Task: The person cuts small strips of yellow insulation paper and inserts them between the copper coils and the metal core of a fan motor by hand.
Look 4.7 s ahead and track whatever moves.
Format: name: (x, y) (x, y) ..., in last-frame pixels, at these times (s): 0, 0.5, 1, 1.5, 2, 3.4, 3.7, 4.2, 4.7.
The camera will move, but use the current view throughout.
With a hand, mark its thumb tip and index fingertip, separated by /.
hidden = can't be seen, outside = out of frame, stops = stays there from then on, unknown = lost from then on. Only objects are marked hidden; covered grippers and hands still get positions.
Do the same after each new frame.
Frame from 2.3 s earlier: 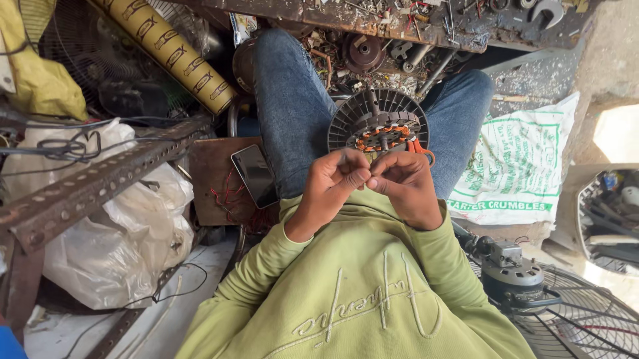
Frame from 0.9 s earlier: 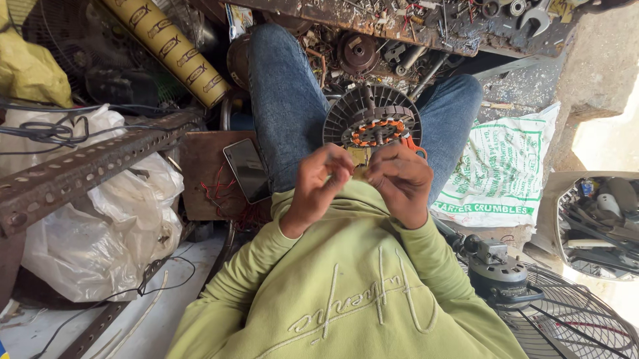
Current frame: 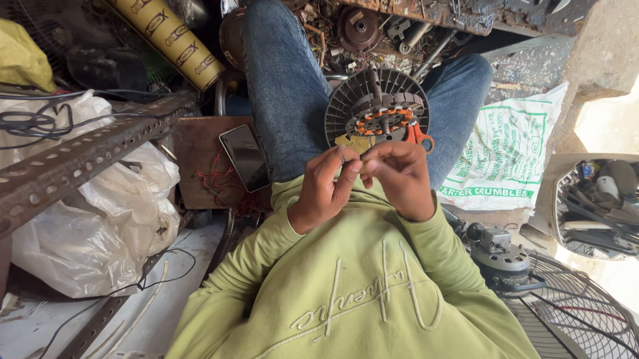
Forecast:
small yellow insulation paper strip: (359, 163) (368, 168) (371, 167) (375, 167) (380, 161) (372, 158) (373, 160) (372, 153) (363, 148)
left hand: (359, 162)/(355, 162) (369, 168)/(363, 165) (372, 169)/(368, 165) (374, 166)/(372, 165) (379, 159)/(375, 159) (373, 156)/(370, 155) (374, 157)/(370, 156) (369, 152)/(364, 154) (350, 144)/(357, 146)
right hand: (370, 166)/(368, 163) (380, 169)/(373, 163) (378, 173)/(374, 168) (379, 170)/(375, 170) (386, 165)/(378, 162) (378, 162)/(368, 164) (377, 164)/(370, 165) (371, 159)/(377, 156) (367, 157)/(370, 151)

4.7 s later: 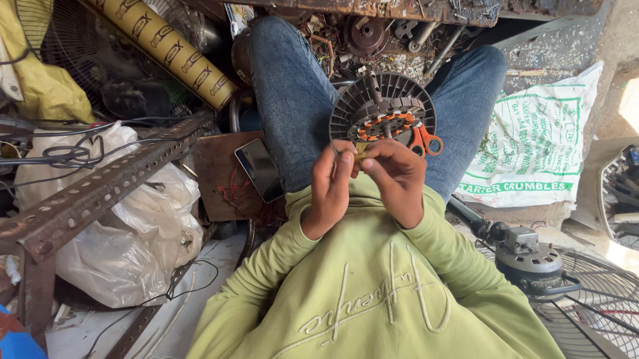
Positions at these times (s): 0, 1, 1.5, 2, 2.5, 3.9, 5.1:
small yellow insulation paper strip: (359, 156) (368, 168) (371, 175) (368, 184) (377, 181) (376, 181) (371, 184)
left hand: (345, 152)/(353, 154) (364, 167)/(362, 165) (370, 176)/(367, 172) (371, 180)/(366, 179) (377, 184)/(372, 179) (374, 182)/(370, 177) (368, 185)/(365, 176)
right hand: (364, 164)/(366, 158) (378, 169)/(372, 163) (377, 176)/(372, 173) (373, 185)/(370, 181) (382, 186)/(378, 181) (380, 184)/(377, 183) (376, 188)/(373, 184)

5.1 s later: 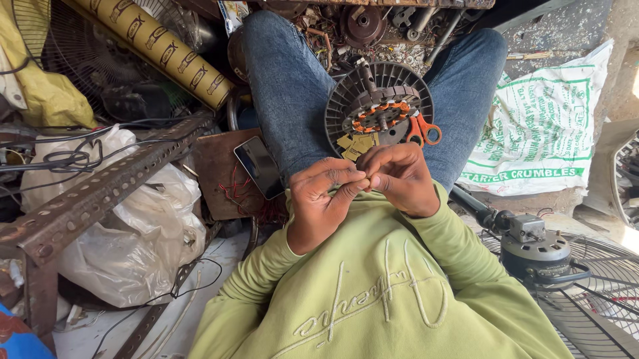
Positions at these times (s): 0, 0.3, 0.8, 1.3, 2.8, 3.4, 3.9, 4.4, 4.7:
small yellow insulation paper strip: (367, 178) (367, 181) (361, 172) (358, 164) (356, 155) (359, 153) (356, 153) (360, 157) (361, 160)
left hand: (364, 179)/(360, 170) (365, 183)/(361, 174) (361, 177)/(358, 170) (356, 166)/(352, 159) (353, 153)/(350, 146) (353, 152)/(351, 146) (355, 150)/(352, 150) (362, 154)/(356, 153) (356, 159)/(356, 159)
right hand: (372, 182)/(370, 178) (369, 184)/(369, 179) (363, 174)/(363, 175) (360, 170)/(358, 170) (356, 160)/(352, 156) (354, 158)/(350, 156) (357, 158)/(359, 154) (362, 164)/(365, 161) (361, 168)/(365, 164)

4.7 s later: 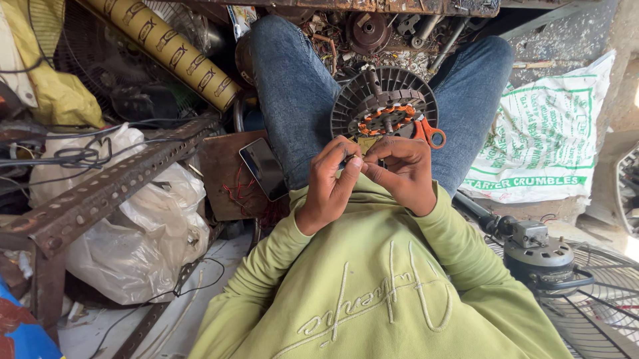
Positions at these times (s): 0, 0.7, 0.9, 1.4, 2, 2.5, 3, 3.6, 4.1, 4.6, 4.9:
small yellow insulation paper strip: (362, 161) (360, 155) (359, 154) (361, 157) (354, 159) (351, 155) (363, 152) (361, 152) (358, 154) (353, 148) (368, 115)
left hand: (358, 158)/(357, 159) (354, 161)/(353, 158) (353, 159)/(352, 158) (351, 162)/(352, 162) (344, 158)/(344, 159) (352, 160)/(354, 160) (362, 161)/(356, 155) (359, 157)/(357, 157) (355, 157)/(348, 161) (349, 147)/(347, 150) (351, 100)/(352, 79)
right hand: (361, 168)/(366, 165) (373, 160)/(374, 158) (369, 161)/(369, 158) (368, 164)/(366, 159) (358, 170)/(358, 165) (360, 161)/(361, 158) (373, 158)/(373, 150) (374, 156)/(373, 156) (369, 156)/(370, 156) (355, 159)/(357, 144) (371, 120)/(384, 111)

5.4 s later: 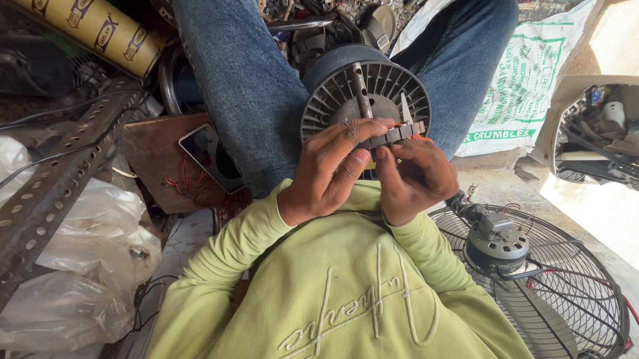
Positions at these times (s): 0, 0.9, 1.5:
fan motor stator with copper coils and shaft: (379, 138) (378, 150) (372, 159)
left hand: (363, 151)/(382, 123) (374, 151)/(363, 123) (372, 154)/(342, 126)
right hand: (382, 148)/(397, 150) (379, 145)/(405, 135) (378, 156)/(396, 137)

